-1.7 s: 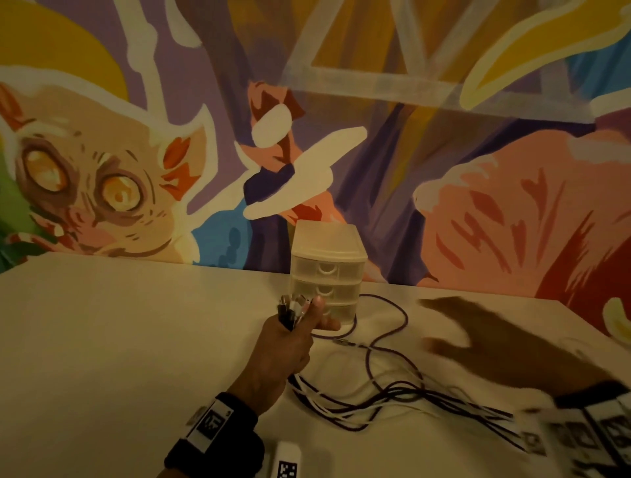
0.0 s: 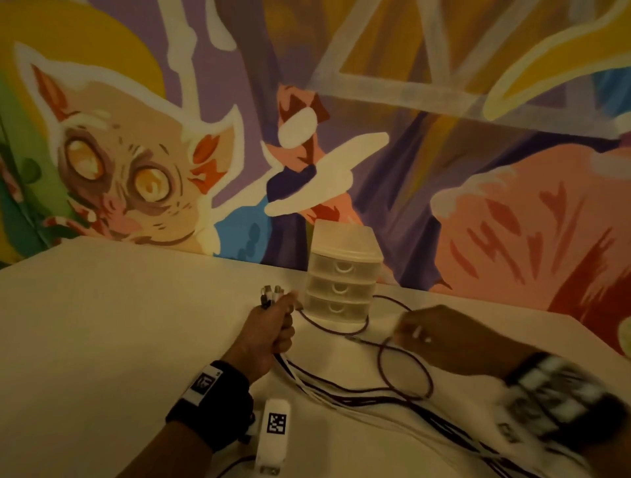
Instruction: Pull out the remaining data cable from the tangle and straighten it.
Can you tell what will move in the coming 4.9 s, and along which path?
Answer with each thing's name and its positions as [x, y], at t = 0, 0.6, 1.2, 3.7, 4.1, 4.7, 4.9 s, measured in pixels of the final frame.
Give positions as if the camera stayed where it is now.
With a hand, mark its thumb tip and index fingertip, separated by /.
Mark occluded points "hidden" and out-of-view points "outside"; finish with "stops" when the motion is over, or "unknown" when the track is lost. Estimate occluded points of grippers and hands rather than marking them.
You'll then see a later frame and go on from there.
bundle of black and white data cables: [370, 399] [315, 385] [317, 380] [322, 275] [431, 261] [350, 353] [296, 324]
purple data cable: [386, 345] [361, 329] [353, 351] hidden hidden hidden hidden
left hand: [297, 296]/[285, 313] [241, 273]/[275, 310] [273, 281]/[279, 305] [138, 110]/[148, 148] [266, 175]/[248, 211] [279, 263]/[259, 253] [440, 378]/[409, 307]
right hand: [393, 339]/[399, 345] [341, 323]/[341, 329] [324, 351]/[329, 352] [480, 360]/[532, 383] [619, 266]/outside [527, 353]/[541, 372] [455, 347]/[463, 361]

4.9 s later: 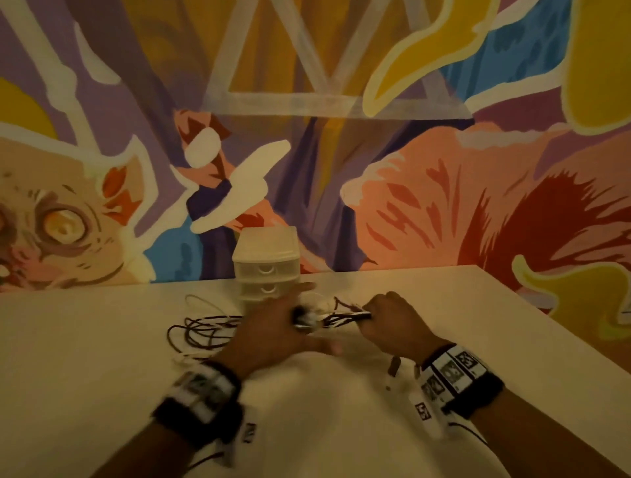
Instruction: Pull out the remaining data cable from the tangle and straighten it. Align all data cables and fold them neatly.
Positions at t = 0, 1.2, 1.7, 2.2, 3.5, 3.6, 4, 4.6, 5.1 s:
bundle of black and white data cables: [222, 330] [380, 330] [317, 363] [277, 344] [284, 335] [283, 337] [278, 343] [282, 342] [283, 326]
left hand: [335, 345]/[317, 293] [238, 226]/[256, 250] [242, 276]/[242, 293] [256, 288]/[249, 305] [262, 301]/[271, 316] [263, 303]/[270, 319] [271, 315]/[254, 325] [279, 315]/[283, 333] [254, 312]/[266, 319]
right hand: [366, 315]/[374, 326] [282, 371]/[283, 284] [320, 393]/[326, 335] [276, 346]/[300, 360] [297, 332]/[304, 353] [294, 334]/[300, 355] [289, 345]/[297, 363] [289, 336]/[295, 352] [300, 319]/[307, 333]

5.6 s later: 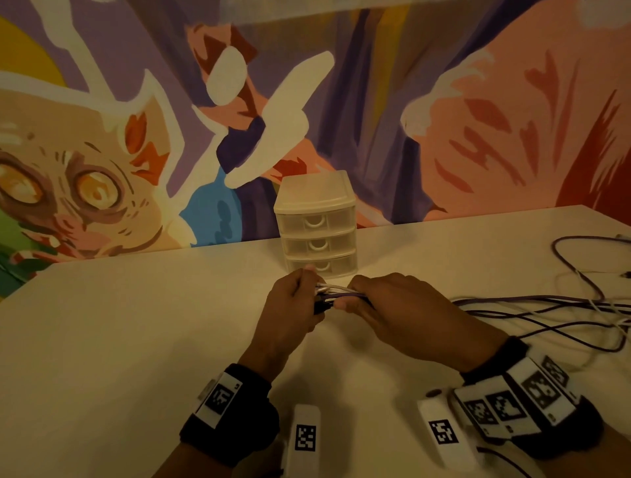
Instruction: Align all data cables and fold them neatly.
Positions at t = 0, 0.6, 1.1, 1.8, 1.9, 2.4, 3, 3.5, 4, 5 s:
bundle of black and white data cables: [337, 296] [330, 296] [329, 293] [339, 282] [340, 280] [349, 293] [365, 267] [363, 262] [363, 275] [341, 310]
left hand: [311, 267]/[328, 287] [291, 266]/[329, 275] [300, 273]/[306, 292] [304, 261]/[325, 279] [306, 265]/[325, 277] [313, 215]/[348, 257] [345, 254]/[340, 294] [322, 248]/[331, 290] [327, 248]/[330, 294] [317, 245]/[308, 286]
right hand: [336, 304]/[348, 302] [336, 301]/[338, 309] [340, 304]/[363, 317] [359, 273]/[392, 305] [358, 270]/[403, 297] [355, 276]/[389, 311] [389, 251]/[405, 292] [359, 307]/[365, 318] [340, 354]/[360, 356] [335, 368]/[369, 360]

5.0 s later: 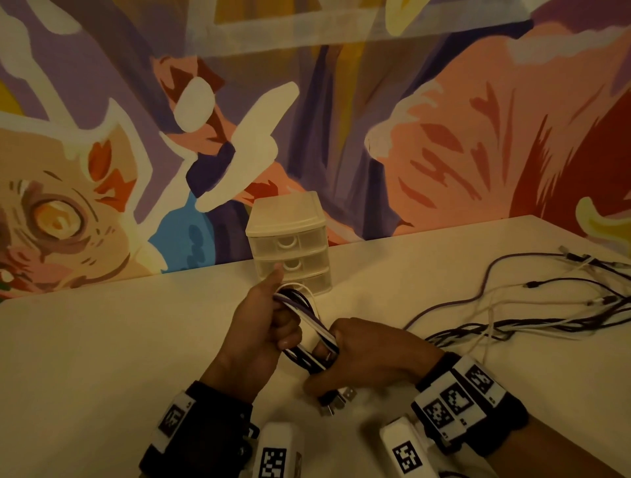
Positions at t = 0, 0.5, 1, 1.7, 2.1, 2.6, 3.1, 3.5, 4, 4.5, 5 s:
bundle of black and white data cables: [314, 330] [311, 365] [327, 333] [316, 327] [320, 322] [318, 332] [324, 309] [308, 325] [307, 326] [288, 349] [263, 345]
left hand: [288, 267]/[280, 308] [325, 278]/[302, 344] [309, 270]/[283, 309] [300, 278]/[289, 305] [321, 261]/[316, 290] [312, 254]/[300, 279] [349, 267]/[347, 280] [315, 262]/[334, 304] [297, 256]/[304, 300] [277, 256]/[268, 303] [255, 257]/[240, 299]
right hand: [311, 389]/[343, 378] [321, 407]/[345, 390] [319, 393]/[362, 390] [305, 370]/[342, 370] [306, 361]/[314, 341] [314, 347]/[324, 372] [312, 336]/[335, 360] [299, 362]/[319, 400] [300, 350]/[323, 372] [313, 365]/[337, 376] [312, 343]/[335, 359]

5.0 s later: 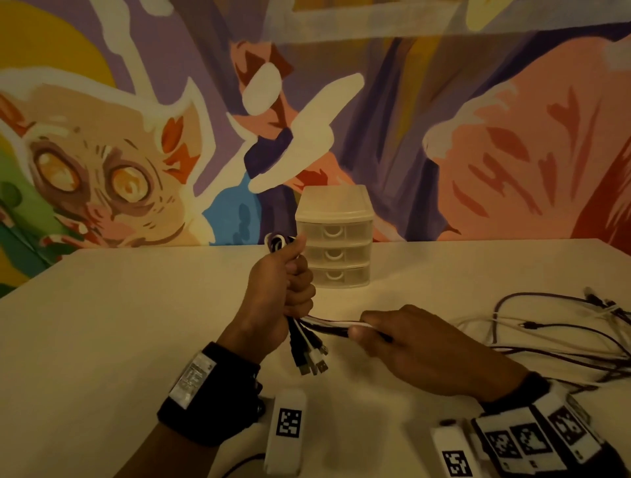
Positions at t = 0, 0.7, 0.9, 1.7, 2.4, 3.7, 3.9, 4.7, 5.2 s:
bundle of black and white data cables: [306, 323] [296, 319] [317, 321] [349, 338] [346, 328] [353, 328] [356, 324] [355, 313] [340, 287]
left hand: [308, 239]/[291, 276] [290, 231]/[288, 273] [301, 232]/[315, 282] [348, 252]/[381, 306] [368, 266]/[375, 332] [346, 241]/[388, 295] [348, 245]/[386, 307] [354, 255]/[386, 311] [331, 250]/[342, 300]
right hand: [353, 329]/[372, 349] [376, 313]/[388, 331] [390, 299]/[404, 323] [383, 290]/[388, 298] [398, 282]/[417, 328] [378, 282]/[378, 298] [382, 280]/[376, 283] [381, 292]/[385, 281] [399, 275]/[397, 311]

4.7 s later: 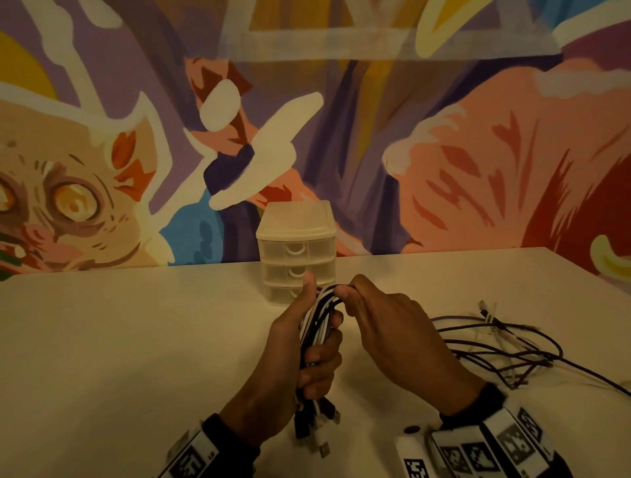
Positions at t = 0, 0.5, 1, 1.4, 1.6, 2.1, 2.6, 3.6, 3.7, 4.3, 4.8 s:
bundle of black and white data cables: [315, 335] [298, 310] [296, 309] [306, 316] [301, 313] [300, 315] [275, 327] [289, 346] [295, 354] [304, 356] [304, 355]
left hand: [310, 276]/[345, 334] [288, 271]/[300, 324] [281, 268]/[301, 319] [299, 270]/[315, 330] [303, 275]/[320, 318] [325, 287]/[334, 311] [263, 256]/[281, 291] [296, 265]/[315, 296] [299, 268]/[319, 298] [321, 284]/[330, 314] [325, 289]/[314, 330]
right hand: [343, 311]/[347, 299] [357, 294]/[357, 331] [332, 315]/[313, 305] [319, 314]/[329, 326] [313, 323]/[320, 349] [309, 331]/[315, 362] [305, 349]/[313, 371] [283, 376]/[320, 414] [287, 380]/[336, 423] [282, 393]/[301, 432] [282, 388]/[298, 423]

